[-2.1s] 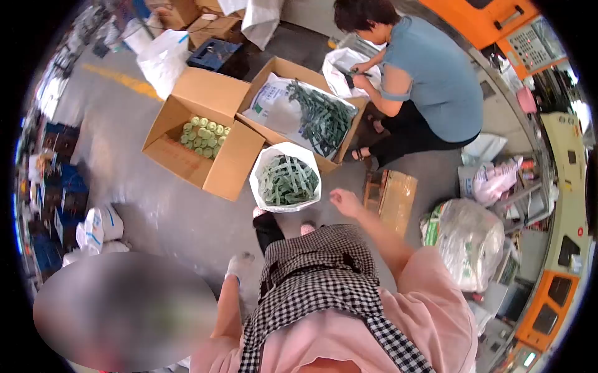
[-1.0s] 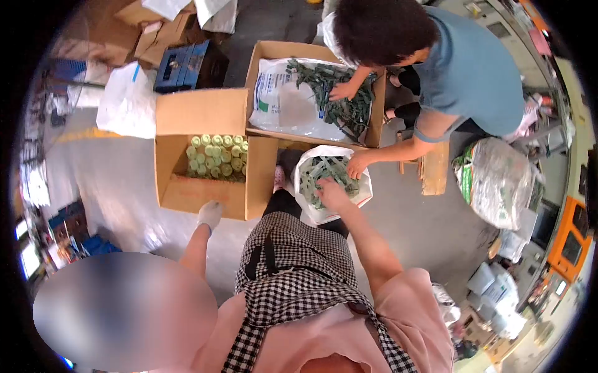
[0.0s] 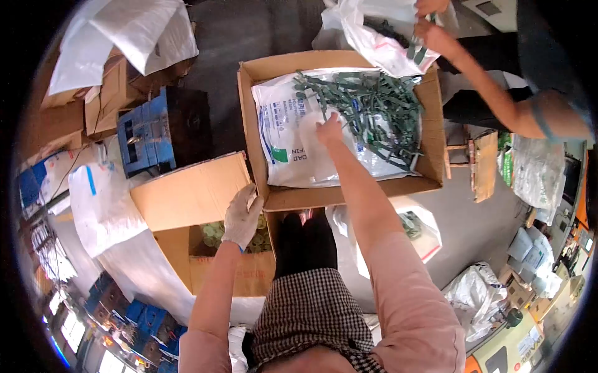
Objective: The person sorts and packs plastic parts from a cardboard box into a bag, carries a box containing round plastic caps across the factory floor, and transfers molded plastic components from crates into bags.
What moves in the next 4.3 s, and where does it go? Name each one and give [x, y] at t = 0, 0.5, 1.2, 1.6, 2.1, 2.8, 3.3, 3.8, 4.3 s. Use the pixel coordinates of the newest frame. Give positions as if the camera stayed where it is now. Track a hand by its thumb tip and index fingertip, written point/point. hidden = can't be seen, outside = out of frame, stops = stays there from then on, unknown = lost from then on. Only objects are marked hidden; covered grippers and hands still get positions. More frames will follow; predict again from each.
left hand: [261, 198]/[253, 187] [322, 124]/[309, 101] [366, 132]/[361, 132] [325, 127]/[324, 122] [376, 132]/[369, 131] [363, 126]/[355, 128] [350, 135]/[348, 122] [379, 134]/[367, 133] [395, 137]/[384, 140]
right hand: [317, 124]/[334, 114] [345, 124]/[342, 119] [371, 168]/[383, 147] [353, 129]/[364, 120] [376, 148]/[392, 127] [363, 167]/[375, 144] [363, 132]/[358, 133] [373, 151]/[385, 120] [378, 156]/[401, 133]

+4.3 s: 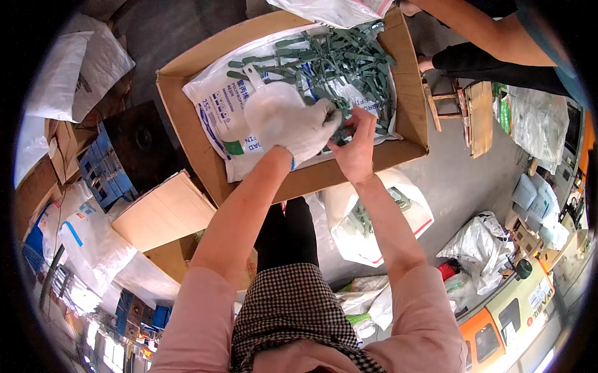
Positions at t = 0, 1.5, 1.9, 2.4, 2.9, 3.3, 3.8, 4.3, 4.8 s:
translucent white plastic scoop: [273, 110] [273, 110] [273, 110] [257, 127] [249, 113] stops
left hand: [342, 117]/[331, 121] [281, 120]/[270, 117] [265, 102]/[259, 104] [250, 124]/[242, 124] [262, 124]/[243, 107] [258, 115]/[254, 110] [347, 132]/[334, 129] [333, 116]/[319, 119] [265, 122]/[262, 115]
right hand: [328, 141]/[354, 107] [329, 104]/[340, 92] [300, 135]/[308, 121] [331, 92]/[354, 79] [337, 104]/[343, 107] [345, 125]/[348, 115] [339, 147]/[341, 130] [356, 148]/[367, 126] [322, 88]/[327, 88]

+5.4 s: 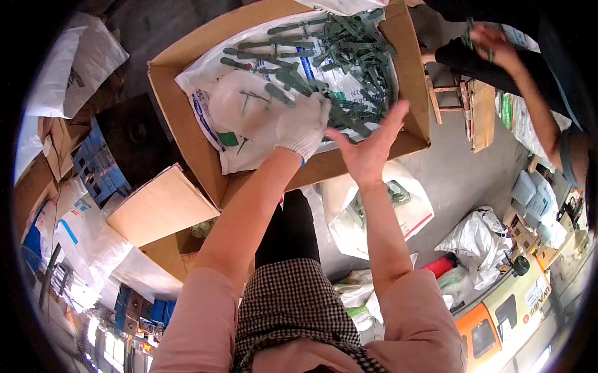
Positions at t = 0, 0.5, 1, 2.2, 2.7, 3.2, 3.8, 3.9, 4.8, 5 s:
left hand: [327, 105]/[316, 104] [311, 111]/[307, 109] [272, 105]/[257, 92] [322, 87]/[322, 98] [248, 82]/[251, 78] [325, 87]/[325, 90] [266, 101]/[257, 90] [259, 110]/[250, 93] [328, 84]/[334, 89] [277, 89]/[269, 84]
right hand: [334, 127]/[401, 103] [324, 138]/[333, 113] [331, 99]/[330, 92] [316, 134]/[324, 92] [271, 48]/[273, 41] [314, 119]/[346, 64] [306, 100]/[312, 72] [286, 76]/[294, 50] [331, 127]/[342, 106] [330, 117]/[336, 86]

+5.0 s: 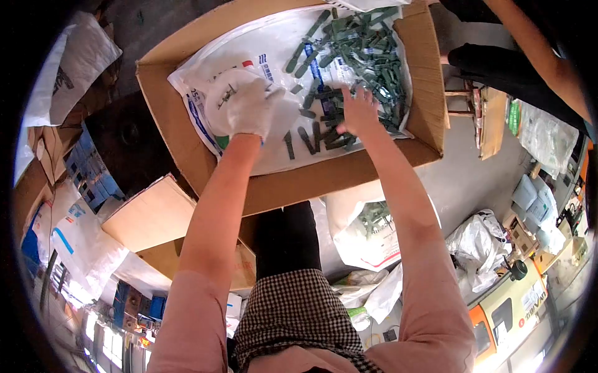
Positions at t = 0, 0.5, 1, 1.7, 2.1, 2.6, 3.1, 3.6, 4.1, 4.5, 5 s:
left hand: [282, 92]/[272, 87] [311, 80]/[308, 69] [348, 86]/[353, 106] [309, 74]/[307, 68] [355, 88]/[358, 105] [324, 97]/[311, 97] [279, 109]/[273, 93] [371, 124]/[371, 118] [348, 108]/[348, 103] [326, 96]/[321, 102] [378, 115]/[374, 99]
right hand: [339, 123]/[347, 89] [317, 75]/[317, 70] [344, 141]/[350, 97] [330, 101]/[327, 91] [344, 141]/[376, 94] [350, 115]/[366, 92] [398, 115]/[399, 118] [376, 142]/[387, 118] [347, 130]/[358, 100] [358, 65]/[361, 67] [378, 118]/[392, 93]

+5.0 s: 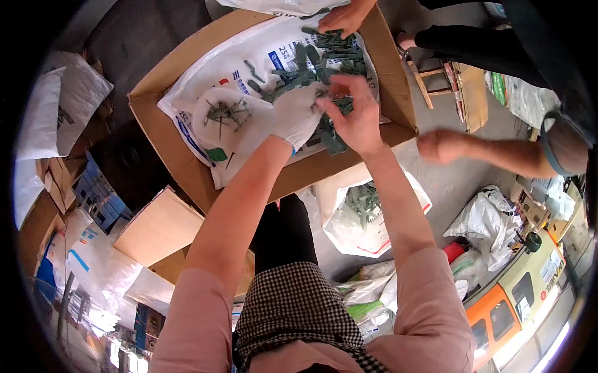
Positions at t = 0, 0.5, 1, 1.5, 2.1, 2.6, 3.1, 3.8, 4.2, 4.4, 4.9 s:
translucent white plastic scoop: [231, 119] [231, 119] [231, 119] [225, 121] [239, 118] [340, 220] [266, 211] [198, 179] [222, 161] [233, 159] [298, 123]
bunch of thin green plastic sprues: [225, 113] [225, 113] [225, 113] [225, 113] [225, 122] [339, 223] [380, 198] [380, 198] [380, 198] [380, 198] hidden
left hand: [328, 103]/[323, 90] [308, 94]/[308, 105] [232, 101]/[241, 103] [221, 128]/[213, 107] [198, 141]/[196, 139] [302, 281]/[290, 274] [238, 280]/[225, 270] [190, 235]/[181, 228] [197, 189]/[191, 187] [207, 194]/[200, 189] [279, 150]/[274, 145]
right hand: [322, 104]/[329, 80] [319, 128]/[325, 103] [300, 109]/[299, 110] [246, 128]/[252, 100] [220, 152]/[217, 112] [328, 236]/[341, 220] [340, 181]/[345, 172] [300, 178]/[296, 164] [370, 227]/[378, 217] [362, 193]/[367, 182] [345, 68]/[362, 57]

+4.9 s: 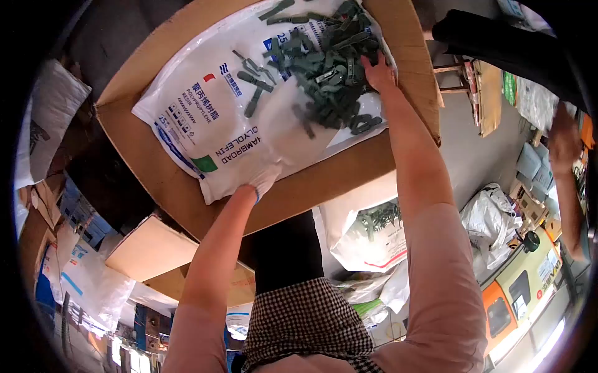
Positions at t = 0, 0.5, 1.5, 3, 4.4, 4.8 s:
translucent white plastic scoop: [299, 126] [312, 85] hidden [232, 84] [241, 95] hidden
large heap of green plastic parts: [332, 75] [323, 65] outside stops
left hand: [278, 161]/[271, 154] [286, 122]/[284, 121] outside [192, 113]/[191, 110] [209, 164]/[211, 150] outside/[173, 25]
right hand: [357, 60]/[376, 49] [334, 85]/[345, 59] [339, 193]/[344, 170] [344, 74]/[361, 74] [277, 84]/[291, 46] [394, 168]/[428, 109]

